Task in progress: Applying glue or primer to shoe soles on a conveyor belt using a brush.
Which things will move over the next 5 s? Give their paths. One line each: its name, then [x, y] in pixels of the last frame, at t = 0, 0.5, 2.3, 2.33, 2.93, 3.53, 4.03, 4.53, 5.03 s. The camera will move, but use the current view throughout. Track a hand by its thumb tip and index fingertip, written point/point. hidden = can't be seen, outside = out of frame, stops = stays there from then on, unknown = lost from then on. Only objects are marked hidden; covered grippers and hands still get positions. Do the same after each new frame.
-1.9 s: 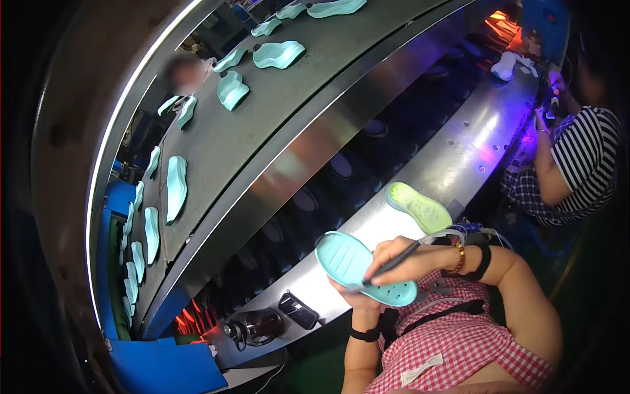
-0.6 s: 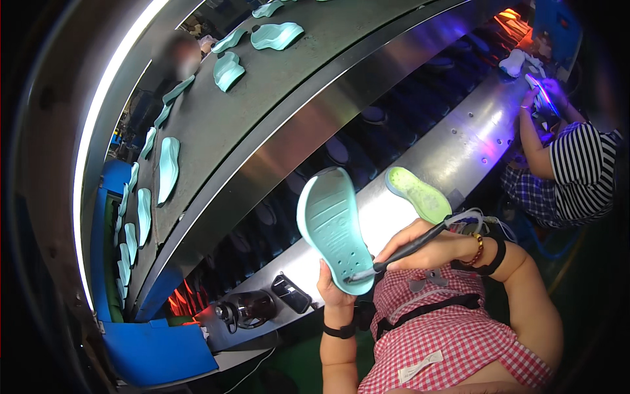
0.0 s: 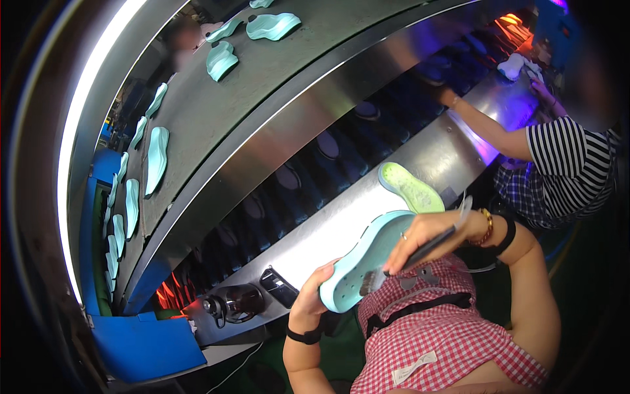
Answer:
black glue brush with feed tube: [413, 256] [413, 265] [406, 251] [409, 245] [425, 260] [432, 237] [417, 245] [439, 202] [437, 200]
light blue shoe sole: [366, 258] [326, 272] [324, 221] [324, 221] [391, 249] [374, 252] [361, 234] [185, 121] [185, 121]
left hand: [326, 267]/[352, 259] [280, 269]/[315, 240] [305, 260]/[326, 224] [304, 260]/[326, 224] [364, 249]/[381, 246] [356, 259]/[371, 249] [337, 254]/[354, 239] [173, 205]/[204, 183] [315, 284]/[289, 282]
right hand: [413, 269]/[396, 272] [406, 284]/[390, 274] [399, 262]/[386, 255] [398, 263]/[386, 256] [427, 266]/[410, 272] [429, 251]/[414, 250] [421, 239]/[411, 232] [444, 199]/[433, 197] [442, 197]/[433, 195]

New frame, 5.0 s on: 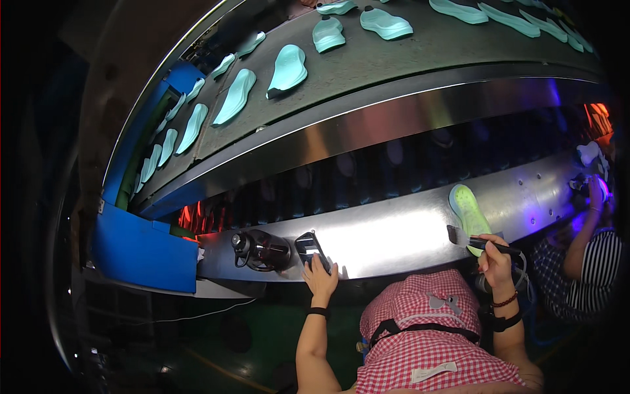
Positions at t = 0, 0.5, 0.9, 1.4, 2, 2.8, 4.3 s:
black glue brush with feed tube: [482, 243] [486, 245] [488, 249] [494, 240] [480, 232] [485, 224] [462, 234]
light blue shoe sole: [328, 33] [328, 33] [328, 33] [328, 33] [317, 45] [409, 107] [419, 252]
left hand: [335, 267]/[313, 255] [329, 265]/[299, 268] [307, 242]/[278, 236] [320, 61]/[293, 52] [319, 57]/[301, 43] [391, 142]/[389, 111] [385, 227]/[414, 223]
right hand: [487, 243]/[481, 237] [492, 243]/[485, 238] [493, 247]/[486, 242] [499, 239]/[492, 234] [482, 234]/[477, 229] [481, 229]/[478, 217] [454, 242]/[450, 232]

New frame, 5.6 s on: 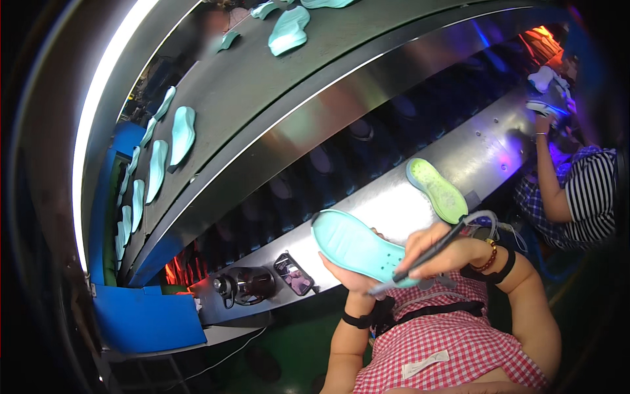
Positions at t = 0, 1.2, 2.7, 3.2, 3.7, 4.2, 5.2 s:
black glue brush with feed tube: [421, 258] [422, 249] [428, 280] [423, 264] [426, 245] [418, 252] [439, 254]
light blue shoe sole: [362, 249] [357, 219] [358, 252] [347, 250] [336, 243] [345, 219] [405, 211]
left hand: [322, 250]/[357, 221] [329, 253]/[362, 226] [310, 259]/[348, 225] [296, 267]/[324, 224] [278, 262]/[307, 218] [327, 255]/[344, 221] [353, 231]/[382, 219]
right hand: [413, 275]/[401, 269] [412, 264]/[402, 255] [416, 291]/[407, 283] [413, 280]/[401, 273] [417, 260]/[407, 255] [411, 263]/[402, 257] [432, 262]/[418, 257]

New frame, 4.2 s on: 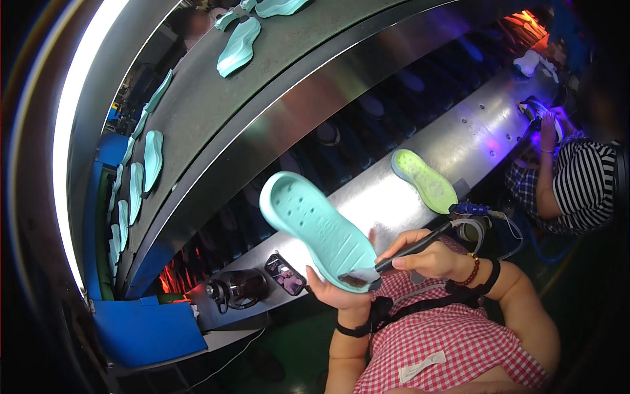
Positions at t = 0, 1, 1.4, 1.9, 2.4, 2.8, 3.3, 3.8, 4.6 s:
black glue brush with feed tube: [402, 255] [422, 259] [434, 265] [441, 239] [416, 184] [456, 201] [446, 172] [447, 168] [458, 174]
light blue shoe sole: [319, 231] [379, 219] [388, 245] [371, 244] [373, 213] [304, 196] [177, 122] stops
light blue shoe sole: [238, 46] [238, 46] [238, 46] [238, 46] [238, 46] [238, 46] [238, 46] [246, 47] [275, 83]
left hand: [308, 264]/[322, 227] [332, 237]/[363, 222] [360, 248]/[378, 245] [346, 250]/[367, 244] [349, 226]/[370, 214] [269, 230]/[301, 201] [205, 68]/[212, 70] [248, 67]/[247, 26] [234, 121]/[224, 107]
right hand: [395, 267]/[385, 260] [415, 267]/[400, 263] [442, 264]/[422, 271] [439, 254]/[422, 251] [404, 189]/[401, 180] [455, 209]/[446, 197] [446, 173]/[437, 169] [447, 168]/[440, 164] [453, 179]/[448, 169]

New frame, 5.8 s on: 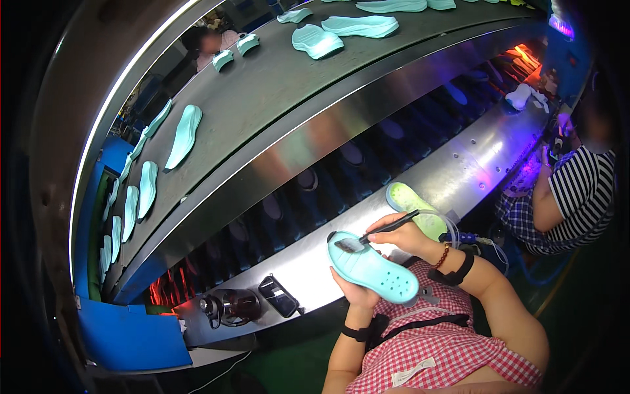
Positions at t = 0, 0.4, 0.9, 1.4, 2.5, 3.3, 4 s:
black glue brush with feed tube: [381, 230] [404, 270] [392, 245] [399, 242] [404, 250] [410, 260] [421, 268]
light blue shoe sole: [372, 269] [354, 268] [374, 267] [374, 264] [362, 266] [328, 267] [389, 258]
left hand: [330, 266]/[361, 242] [314, 270]/[341, 246] [329, 265]/[356, 242] [332, 262]/[360, 238] [316, 270]/[346, 242] [280, 285]/[312, 242] [357, 266]/[378, 262]
right hand: [372, 240]/[367, 234] [397, 284]/[389, 279] [383, 260]/[376, 253] [390, 256]/[382, 248] [394, 273]/[383, 266] [405, 278]/[393, 272] [418, 283]/[403, 281]

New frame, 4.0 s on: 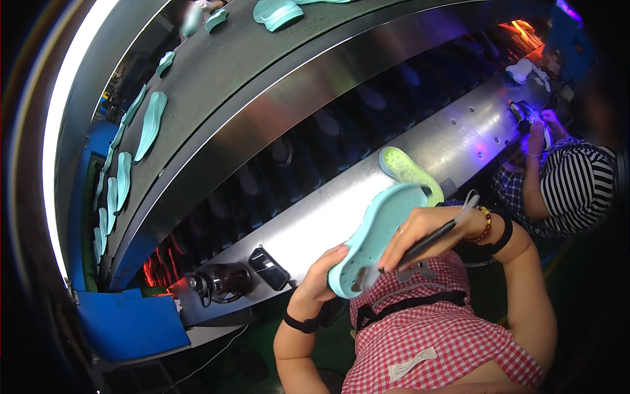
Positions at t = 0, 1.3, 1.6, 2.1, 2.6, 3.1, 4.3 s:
black glue brush with feed tube: [411, 251] [405, 248] [408, 243] [409, 252] [396, 239] [402, 256] [437, 208]
light blue shoe sole: [377, 236] [329, 253] [318, 251] [311, 250] [318, 216] [312, 212] [371, 236]
left hand: [342, 245]/[365, 240] [279, 260]/[316, 225] [268, 265]/[300, 222] [255, 271]/[287, 219] [299, 251]/[319, 217] [290, 243]/[307, 213] [351, 233]/[366, 226]
right hand: [408, 268]/[391, 266] [388, 271]/[377, 264] [394, 274]/[382, 265] [401, 270]/[387, 263] [386, 258]/[373, 251] [395, 272]/[381, 266] [437, 223]/[420, 217]

